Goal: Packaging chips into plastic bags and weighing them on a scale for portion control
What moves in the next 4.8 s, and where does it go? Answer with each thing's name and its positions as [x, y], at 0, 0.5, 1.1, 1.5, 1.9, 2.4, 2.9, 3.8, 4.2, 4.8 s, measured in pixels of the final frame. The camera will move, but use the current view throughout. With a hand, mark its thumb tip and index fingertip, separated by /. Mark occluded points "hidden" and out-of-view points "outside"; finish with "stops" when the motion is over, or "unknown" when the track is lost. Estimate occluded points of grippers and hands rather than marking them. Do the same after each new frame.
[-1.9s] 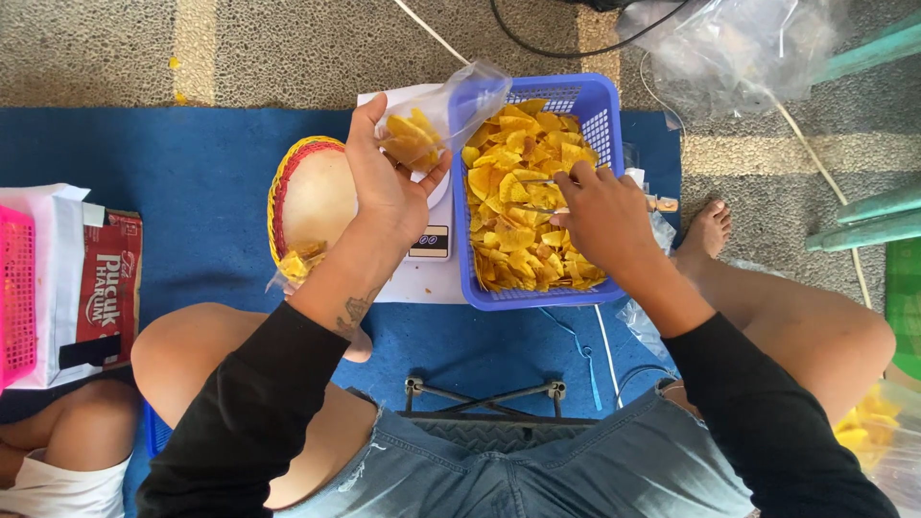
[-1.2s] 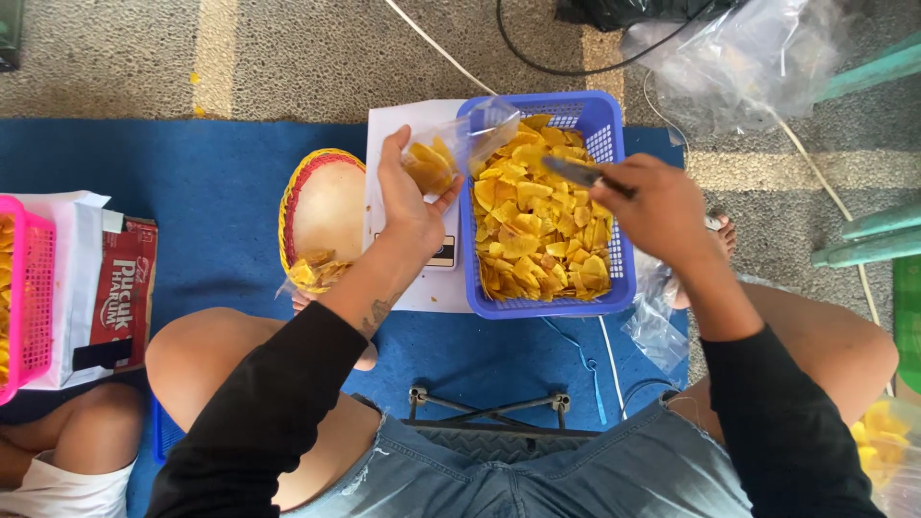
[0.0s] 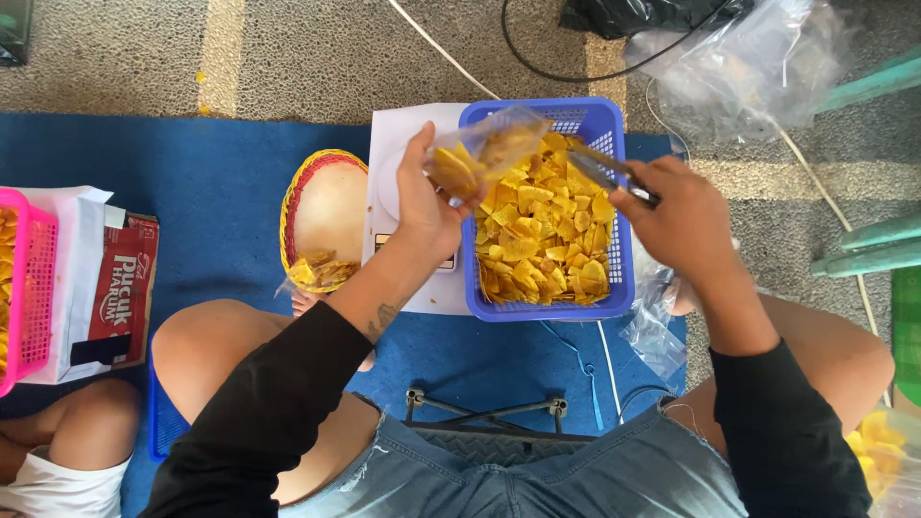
clear plastic bag of chips: [482, 154] [477, 153] [471, 150] [473, 148] [471, 146] [474, 150] [474, 150] [470, 149] [472, 155] [508, 169]
metal tongs: [622, 177] [593, 207] [602, 212] [617, 214] [617, 220] [629, 197] [634, 212] [608, 186] [614, 166] [644, 176]
yellow chip: hidden hidden hidden hidden hidden hidden hidden hidden [550, 136] [563, 153]
left hand: [431, 122]/[449, 148] [430, 125]/[443, 150] [427, 126]/[435, 149] [430, 120]/[435, 143] [428, 119]/[432, 144] [433, 123]/[435, 147] [433, 124]/[436, 146] [426, 122]/[432, 146] [428, 127]/[435, 150] [446, 145]/[448, 157]
right hand: [609, 193]/[620, 168] [579, 221]/[589, 193] [588, 213]/[593, 200] [606, 221]/[619, 204] [602, 228]/[605, 211] [603, 209]/[622, 191] [612, 204]/[625, 221] [588, 182]/[599, 178] [596, 168]/[605, 164] [645, 188]/[635, 172]

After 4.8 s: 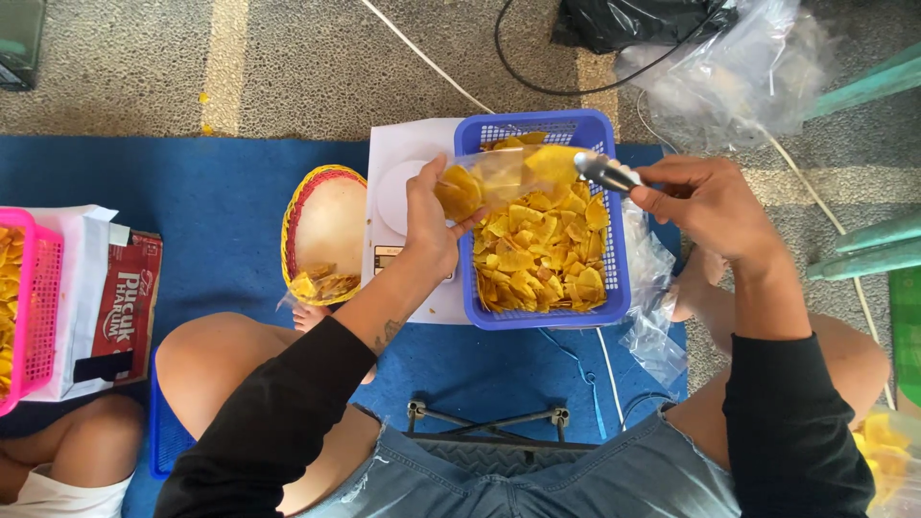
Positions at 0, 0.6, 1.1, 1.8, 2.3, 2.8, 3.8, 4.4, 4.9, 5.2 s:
clear plastic bag of chips: [501, 180] [525, 188] [535, 207] [485, 114] [500, 135] [497, 135] [493, 134] [513, 160] [529, 175] [533, 181]
metal tongs: [633, 184] [613, 196] [602, 210] [609, 218] [577, 236] [581, 235] [635, 215] [651, 177] [632, 196] [623, 202]
yellow chip: [554, 164] [511, 187] hidden hidden hidden hidden hidden hidden hidden hidden
yellow chip: hidden hidden hidden hidden hidden [519, 245] [566, 193] [582, 128] [556, 164] hidden
left hand: [440, 158]/[442, 170] [504, 203]/[488, 173] [511, 209]/[504, 187] [457, 152]/[438, 124] [474, 170]/[451, 137] [472, 166]/[450, 133] [469, 170]/[447, 138] [491, 188]/[468, 143] [509, 205]/[493, 155] [514, 209]/[501, 158]
right hand: [634, 195]/[624, 180] [610, 203]/[606, 186] [594, 216]/[586, 201] [598, 227]/[599, 204] [552, 247]/[553, 220] [563, 239]/[562, 226] [624, 216]/[627, 215] [648, 191]/[644, 167] [629, 211]/[618, 185] [616, 216]/[609, 193]

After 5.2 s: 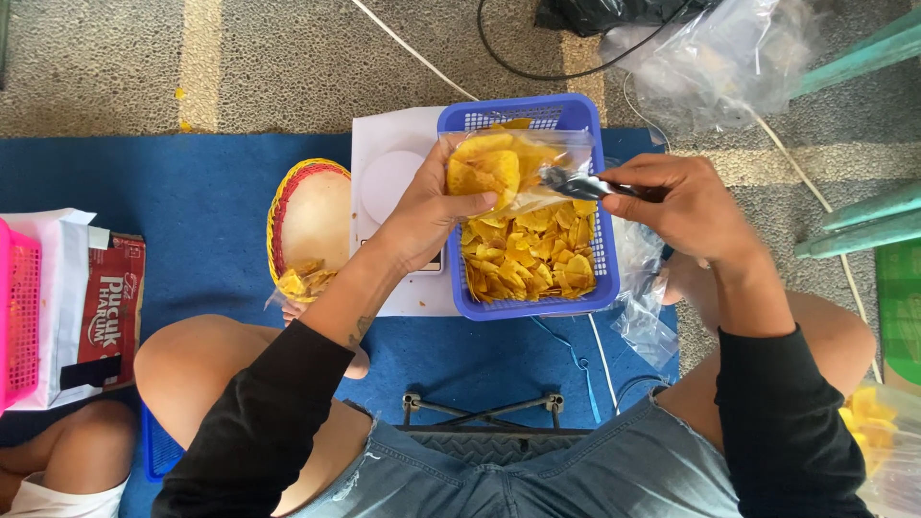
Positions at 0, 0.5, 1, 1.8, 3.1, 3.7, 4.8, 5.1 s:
clear plastic bag of chips: [515, 170] [511, 169] [506, 168] [519, 176] [513, 172] [509, 164] [499, 166] [485, 138]
left hand: [497, 199]/[482, 147] [495, 191]/[477, 147] [481, 186]/[469, 148] [501, 189]/[491, 155] [489, 197]/[477, 152] [500, 187]/[489, 157] [482, 178]/[467, 148] [428, 132]/[431, 134]
right hand: [601, 203]/[594, 179] [603, 200]/[602, 174] [606, 189]/[609, 166] [587, 195]/[587, 173] [620, 202]/[615, 179] [615, 187]/[619, 167] [616, 198]/[610, 169] [612, 203]/[613, 171]

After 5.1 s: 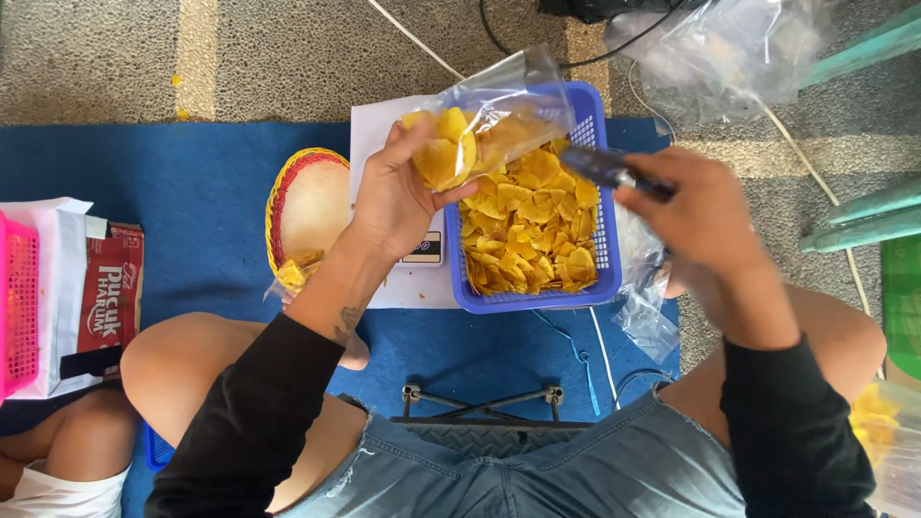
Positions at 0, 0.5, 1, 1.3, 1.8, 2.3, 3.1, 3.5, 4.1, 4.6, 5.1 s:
clear plastic bag of chips: [485, 127] [476, 129] [463, 124] [468, 118] [465, 118] [465, 121] [466, 124] [461, 122] stops
metal tongs: [623, 174] [565, 237] [574, 217] [555, 245] [565, 205] [622, 211] [601, 211] [599, 207] [590, 204] [575, 207] [587, 182]
yellow chip: hidden hidden hidden hidden hidden hidden hidden hidden hidden [505, 196] [518, 164]
left hand: [426, 120]/[430, 122] [392, 100]/[432, 128] [384, 95]/[422, 120] [387, 89]/[424, 116] [387, 89]/[423, 116] [391, 91]/[423, 117] [393, 99]/[419, 120] [390, 98]/[416, 121] [392, 99]/[419, 122] [394, 99]/[417, 121] [389, 104]/[409, 124]
right hand: [616, 195]/[616, 161] [523, 240]/[529, 211] [545, 223]/[555, 202] [512, 239]/[527, 208] [542, 206]/[549, 195] [602, 213]/[609, 201] [576, 213]/[589, 206] [586, 206]/[591, 199] [573, 205]/[582, 197] [554, 208]/[562, 197] [571, 187]/[578, 178]

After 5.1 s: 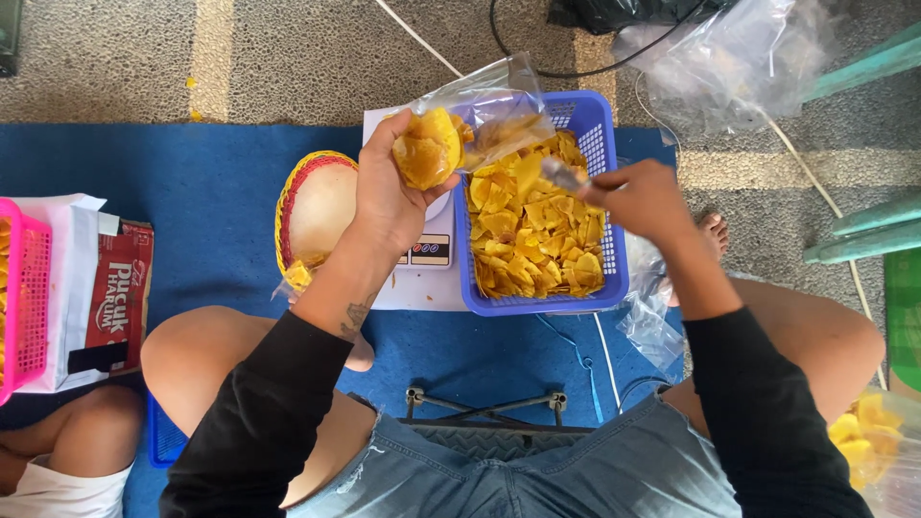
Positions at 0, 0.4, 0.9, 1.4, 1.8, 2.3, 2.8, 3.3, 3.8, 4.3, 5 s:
clear plastic bag of chips: [471, 128] [475, 133] [504, 154] [526, 167] [492, 143] [491, 123] [484, 119] [475, 120] [494, 140] [508, 159] [520, 168]
metal tongs: [596, 189] [650, 149] [610, 172] [593, 191] [625, 166] [608, 198] [585, 204] [618, 166] [653, 155] [620, 173] [591, 187]
yellow chip: [528, 170] [581, 103] [538, 140] hidden hidden hidden hidden hidden hidden hidden hidden
yellow chip: hidden hidden hidden hidden hidden hidden [519, 193] [547, 144] [576, 118] [540, 150] [512, 168]
left hand: [408, 107]/[425, 127] [435, 131]/[430, 121] [486, 170]/[471, 136] [507, 190]/[495, 141] [476, 160]/[460, 123] [467, 147]/[447, 114] [460, 144]/[439, 110] [455, 144]/[433, 111] [472, 165]/[450, 135] [491, 173]/[473, 143] [507, 177]/[486, 152]
right hand: [581, 193]/[587, 184] [641, 163]/[640, 147] [605, 182]/[612, 162] [588, 199]/[587, 180] [625, 182]/[625, 161] [586, 203]/[598, 191] [567, 208]/[575, 196] [609, 173]/[619, 158] [646, 166]/[645, 151] [620, 185]/[624, 164] [591, 200]/[590, 178]

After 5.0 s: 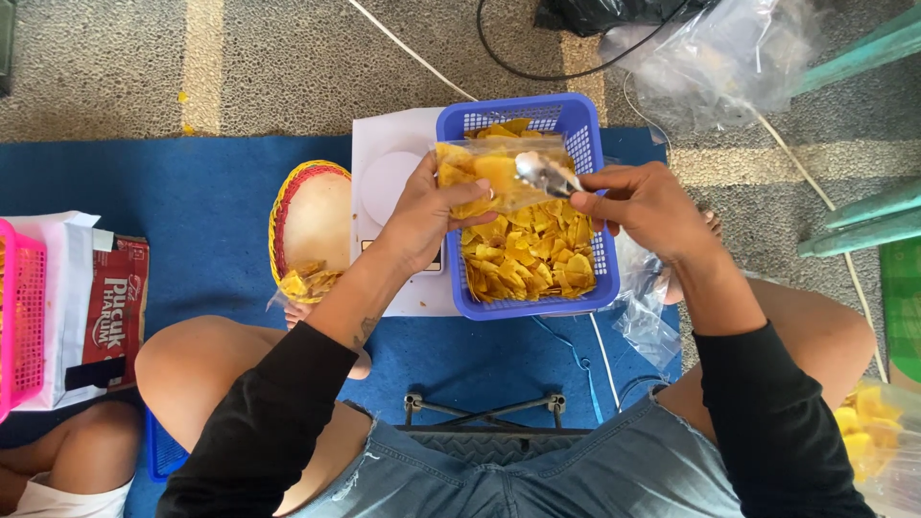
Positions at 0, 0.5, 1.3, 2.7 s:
clear plastic bag of chips: [504, 173] [481, 149] [454, 103] [443, 102]
metal tongs: [576, 189] [607, 166] [577, 204] [601, 189]
left hand: [490, 182]/[469, 158] [466, 160]/[449, 142] [420, 131]/[408, 110] [412, 129]/[400, 110]
right hand: [576, 201]/[575, 180] [609, 185]/[605, 163] [552, 216]/[576, 191] [586, 196]/[593, 183]

